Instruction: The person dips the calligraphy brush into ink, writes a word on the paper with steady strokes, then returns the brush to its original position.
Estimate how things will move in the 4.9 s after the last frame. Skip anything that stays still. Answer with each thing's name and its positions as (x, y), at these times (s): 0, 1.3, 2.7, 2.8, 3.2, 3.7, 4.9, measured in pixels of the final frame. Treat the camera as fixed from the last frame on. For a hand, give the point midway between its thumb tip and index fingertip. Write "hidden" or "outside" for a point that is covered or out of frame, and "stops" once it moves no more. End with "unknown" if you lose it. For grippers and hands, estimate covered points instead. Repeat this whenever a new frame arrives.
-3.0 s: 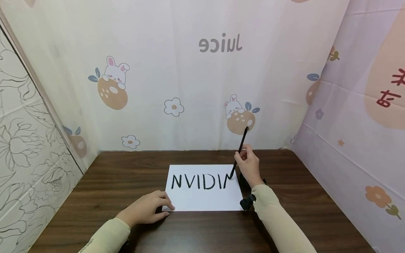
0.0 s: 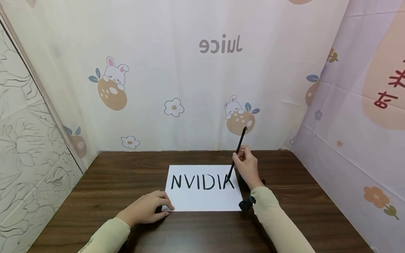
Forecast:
black calligraphy brush: (236, 155) (235, 156) (240, 151) (240, 151) (244, 151) (256, 153) (259, 171)
right hand: (241, 153) (241, 155) (245, 149) (245, 148) (249, 145) (261, 145) (264, 162)

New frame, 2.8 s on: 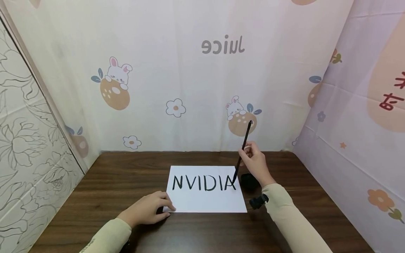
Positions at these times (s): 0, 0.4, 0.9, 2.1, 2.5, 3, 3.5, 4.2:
black calligraphy brush: (242, 152) (246, 152) (258, 154) (261, 172) (260, 176) (261, 178) stops
right hand: (247, 149) (251, 146) (263, 146) (266, 163) (264, 167) (266, 169) stops

